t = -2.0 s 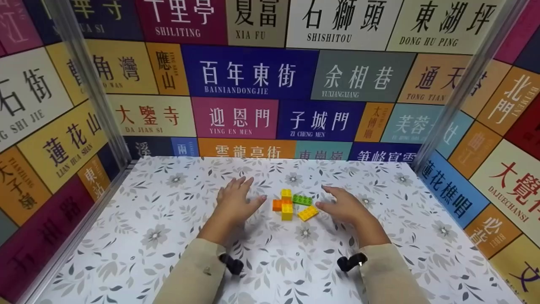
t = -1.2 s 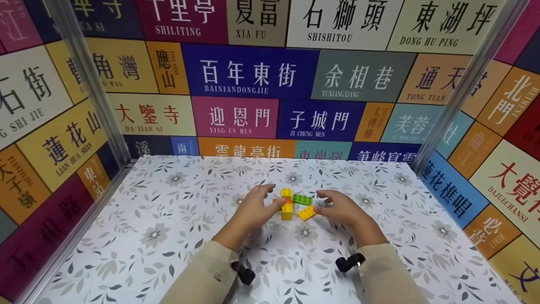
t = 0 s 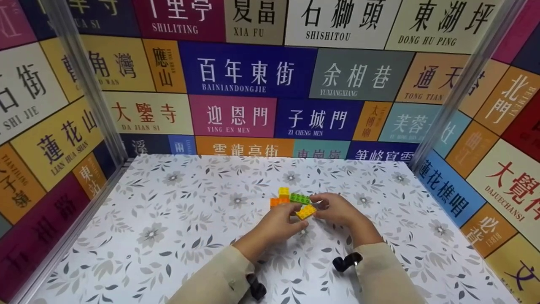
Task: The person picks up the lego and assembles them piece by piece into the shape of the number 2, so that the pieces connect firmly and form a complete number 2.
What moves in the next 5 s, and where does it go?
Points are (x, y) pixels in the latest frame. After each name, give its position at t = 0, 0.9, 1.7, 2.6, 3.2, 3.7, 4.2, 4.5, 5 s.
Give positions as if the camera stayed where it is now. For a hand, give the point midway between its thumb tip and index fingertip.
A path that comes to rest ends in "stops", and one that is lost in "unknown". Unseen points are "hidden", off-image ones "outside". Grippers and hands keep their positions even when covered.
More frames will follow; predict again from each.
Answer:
long yellow lego brick: (305, 212) (307, 212) (309, 211) (302, 203) (286, 207) (277, 208) (273, 212) (272, 214) (270, 218)
left hand: (310, 209) (311, 218) (310, 213) (300, 200) (288, 204) (278, 205) (273, 209) (272, 211) (271, 214)
right hand: (317, 202) (316, 207) (319, 207) (313, 199) (296, 204) (288, 205) (288, 206) (289, 205) (293, 202)

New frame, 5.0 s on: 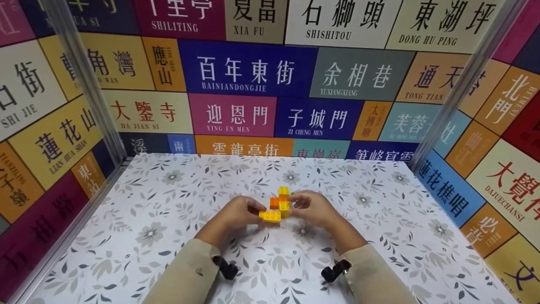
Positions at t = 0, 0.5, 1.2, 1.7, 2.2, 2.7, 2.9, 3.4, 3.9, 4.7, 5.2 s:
square yellow lego brick: (284, 209) (284, 209) (284, 209) (285, 210) (285, 206) (282, 205) (276, 205) (268, 206) (264, 211) stops
right hand: (292, 201) (293, 202) (292, 205) (293, 204) (293, 202) (290, 200) (285, 200) (276, 201) (273, 206) stops

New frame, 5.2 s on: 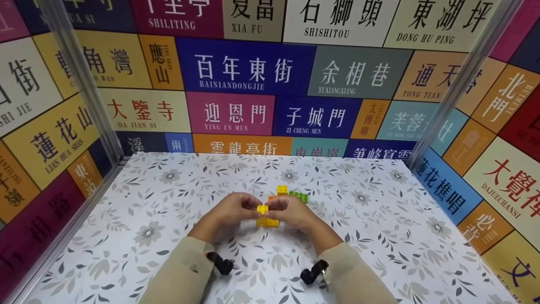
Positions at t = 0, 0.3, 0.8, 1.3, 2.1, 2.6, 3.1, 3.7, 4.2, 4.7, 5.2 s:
right hand: (271, 205) (271, 207) (270, 208) (271, 207) (283, 198) (292, 195) (292, 196) (291, 197) (290, 197) (292, 195) (290, 192)

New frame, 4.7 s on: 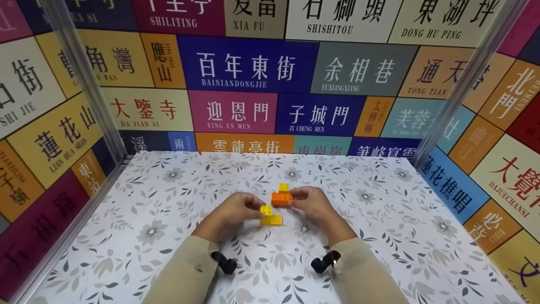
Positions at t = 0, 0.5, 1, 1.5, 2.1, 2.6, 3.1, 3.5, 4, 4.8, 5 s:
long orange lego brick: (282, 199) (280, 196) (278, 195) (274, 200) (273, 203) (272, 204) stops
right hand: (295, 194) (293, 191) (291, 190) (288, 195) (286, 198) (285, 199) (286, 202) (286, 201) (286, 201) (295, 191) (298, 187)

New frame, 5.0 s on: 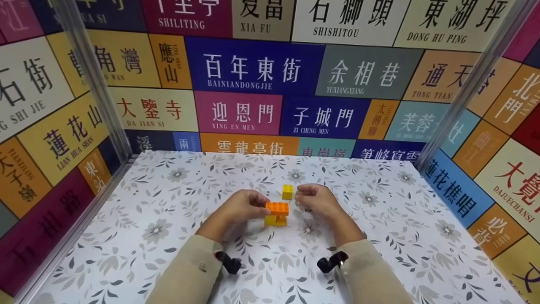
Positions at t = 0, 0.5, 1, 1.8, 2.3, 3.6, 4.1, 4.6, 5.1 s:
right hand: (302, 188) (298, 184) (294, 186) (298, 184) (298, 183) (291, 192) stops

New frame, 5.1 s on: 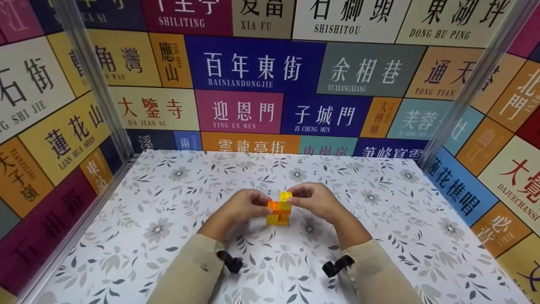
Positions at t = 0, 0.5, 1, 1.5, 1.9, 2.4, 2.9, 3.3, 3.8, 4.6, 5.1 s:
long green lego brick: hidden hidden hidden (305, 194) (305, 194) (305, 194) (305, 194) (307, 194) (308, 188) (300, 180) (293, 181)
right hand: (293, 192) (293, 193) (293, 192) (307, 183) (318, 184) (318, 190) (317, 192) (318, 190) (319, 187) (311, 179) (304, 180)

